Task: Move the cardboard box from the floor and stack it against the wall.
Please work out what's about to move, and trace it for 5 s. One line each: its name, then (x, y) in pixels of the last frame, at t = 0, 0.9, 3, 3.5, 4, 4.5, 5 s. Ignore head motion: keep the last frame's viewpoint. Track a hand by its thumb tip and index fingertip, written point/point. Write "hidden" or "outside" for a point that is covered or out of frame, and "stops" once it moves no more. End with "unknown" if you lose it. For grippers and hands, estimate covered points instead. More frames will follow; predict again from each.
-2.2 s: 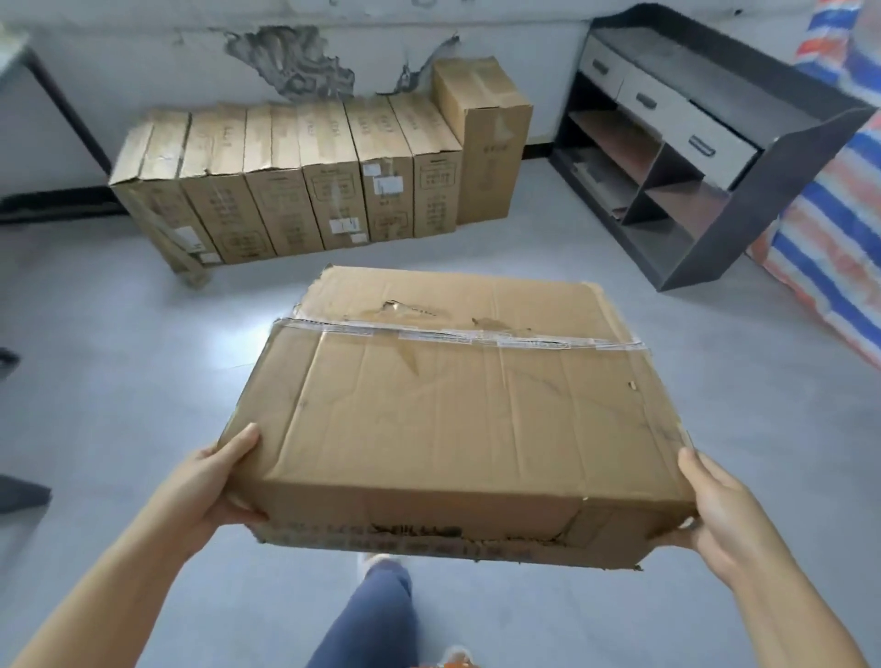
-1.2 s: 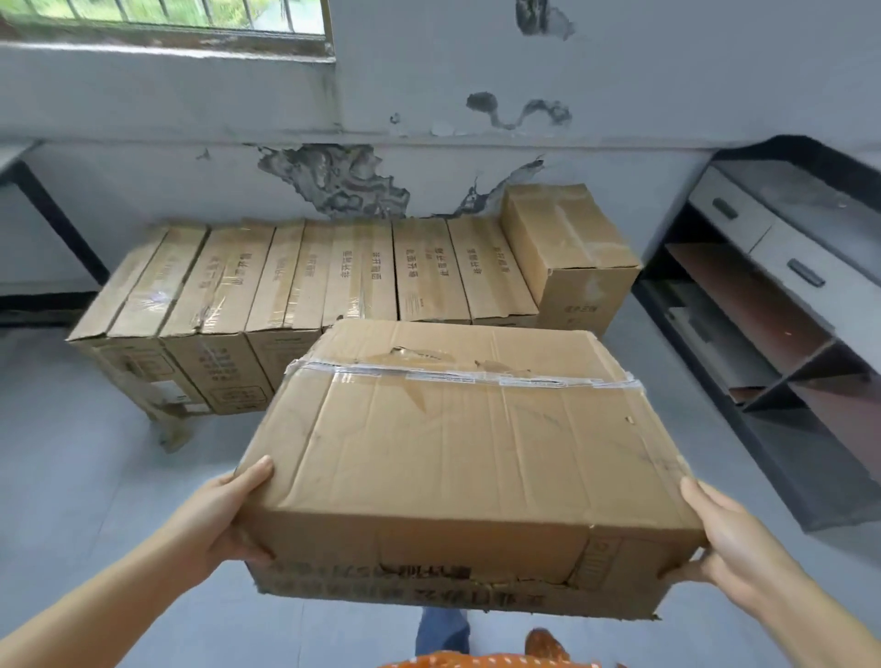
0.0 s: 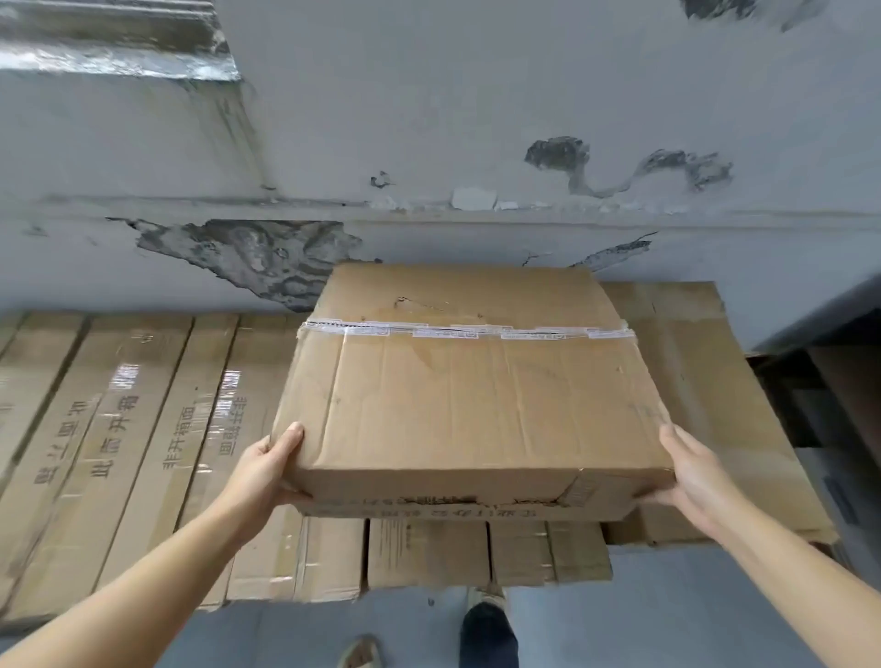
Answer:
cardboard box with white printed tape: (471, 388) (498, 363) hidden hidden hidden hidden hidden
left hand: (300, 425)/(307, 432) (377, 452)/(368, 464) unknown
right hand: (662, 423)/(643, 417) (630, 433)/(632, 422) unknown

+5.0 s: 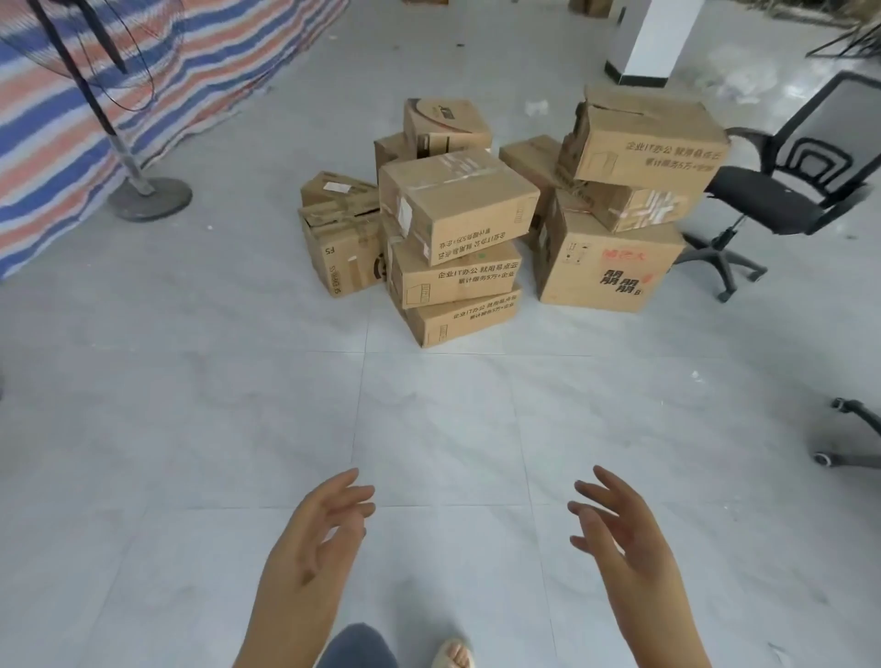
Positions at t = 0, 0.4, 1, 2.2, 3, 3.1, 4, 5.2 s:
cardboard box with clear tape and white tape strips: (458, 204) (458, 204) (458, 204) (459, 186) (461, 169) (460, 167) (436, 279) outside
left hand: (362, 527)/(374, 485) (400, 242)/(403, 234) (464, 153)/(463, 152) (427, 200)/(421, 213) (425, 166)/(417, 168) (426, 170)/(417, 170) (534, 359)/(515, 355) outside
right hand: (580, 519)/(587, 476) (549, 308)/(554, 279) (572, 201)/(576, 182) (532, 173)/(534, 179) (526, 148)/(520, 150) (522, 142)/(515, 145) (432, 192)/(423, 189) outside

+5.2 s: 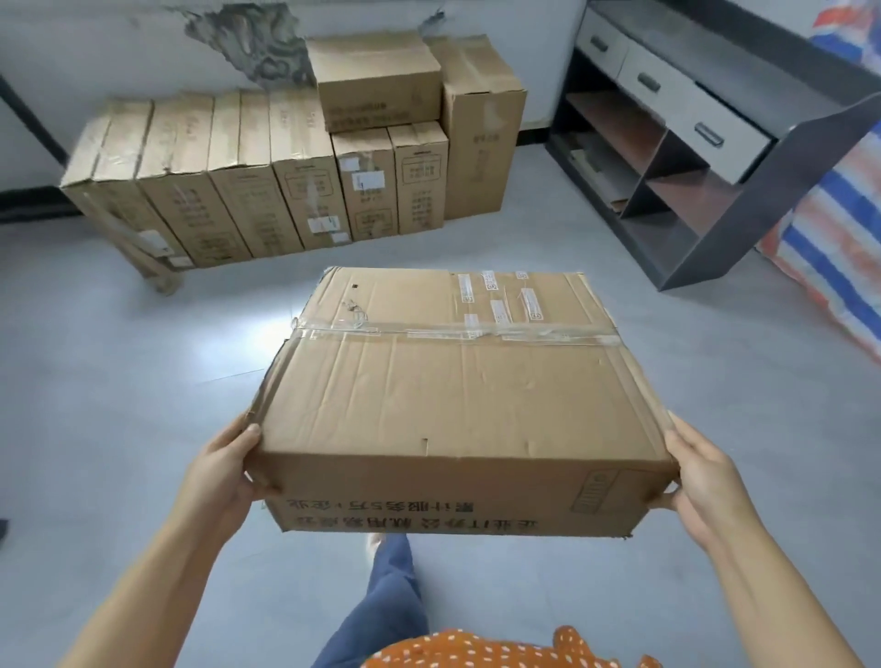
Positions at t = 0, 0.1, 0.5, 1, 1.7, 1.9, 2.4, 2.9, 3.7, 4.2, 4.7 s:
cardboard box with clear tape and white tape strips: (461, 399) (440, 369) (422, 277) (418, 177) (389, 79) (382, 60) (367, 67) (371, 72) stops
left hand: (260, 432)/(270, 409) (237, 362)/(248, 342) (250, 225)/(259, 210) (299, 113)/(300, 99) outside outside (304, 8)/(304, 1) (303, 14)/(304, 5) outside outside outside
right hand: (674, 436)/(655, 411) (620, 367)/(607, 348) (556, 227)/(550, 219) (523, 79)/(512, 76) outside outside outside (439, 2)/(441, 4) outside outside outside/(393, 6)

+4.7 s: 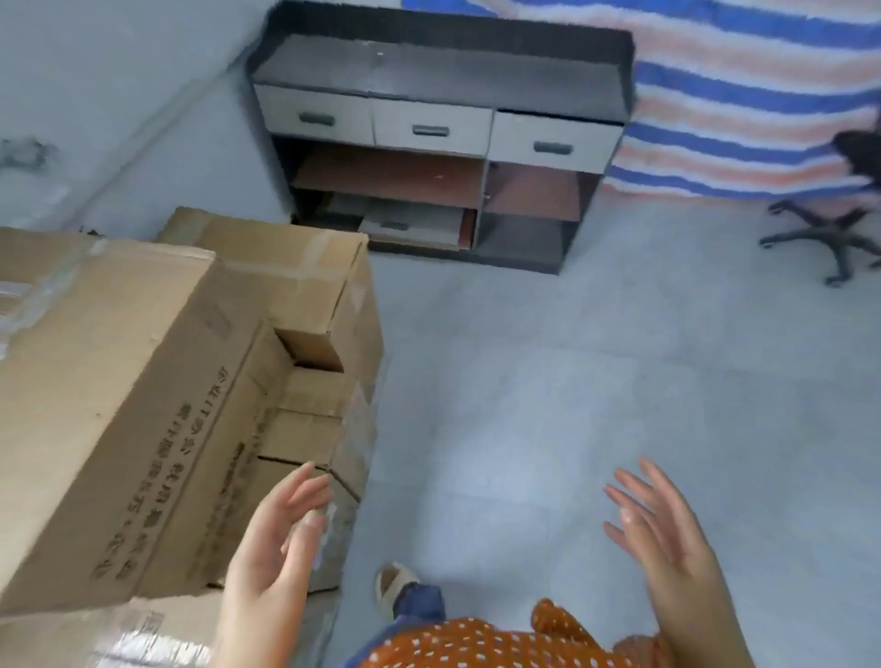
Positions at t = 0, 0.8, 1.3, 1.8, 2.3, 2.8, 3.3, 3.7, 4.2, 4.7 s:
left hand: (330, 517)/(335, 459) outside outside outside unknown

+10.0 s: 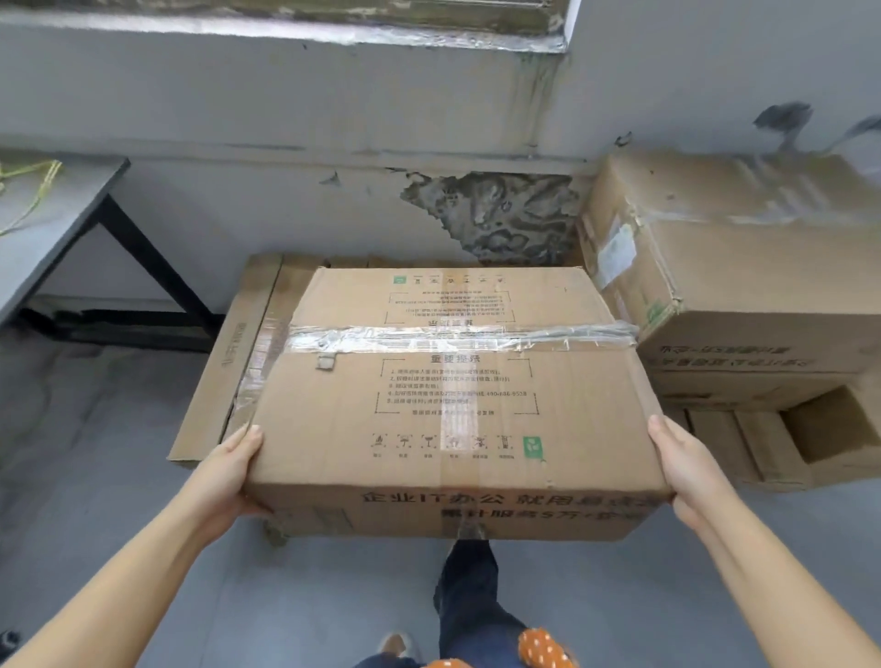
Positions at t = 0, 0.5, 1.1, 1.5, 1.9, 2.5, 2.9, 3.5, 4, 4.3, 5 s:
cardboard box with printed notice and green logos: (454, 395) (453, 312) (469, 301) (481, 297) (483, 286) (473, 287) (473, 287) hidden hidden hidden hidden
left hand: (263, 419)/(278, 408) (333, 348)/(333, 347) (360, 341)/(361, 346) (375, 339)/(373, 346) (385, 322)/(368, 316) (435, 316)/(437, 309) (434, 401)/(468, 391) unknown
right hand: (648, 411)/(630, 403) (581, 345)/(575, 350) (577, 362)/(580, 380) (589, 354)/(601, 373) (579, 351)/(597, 365) (624, 400)/(641, 385) (590, 661)/(657, 647) unknown

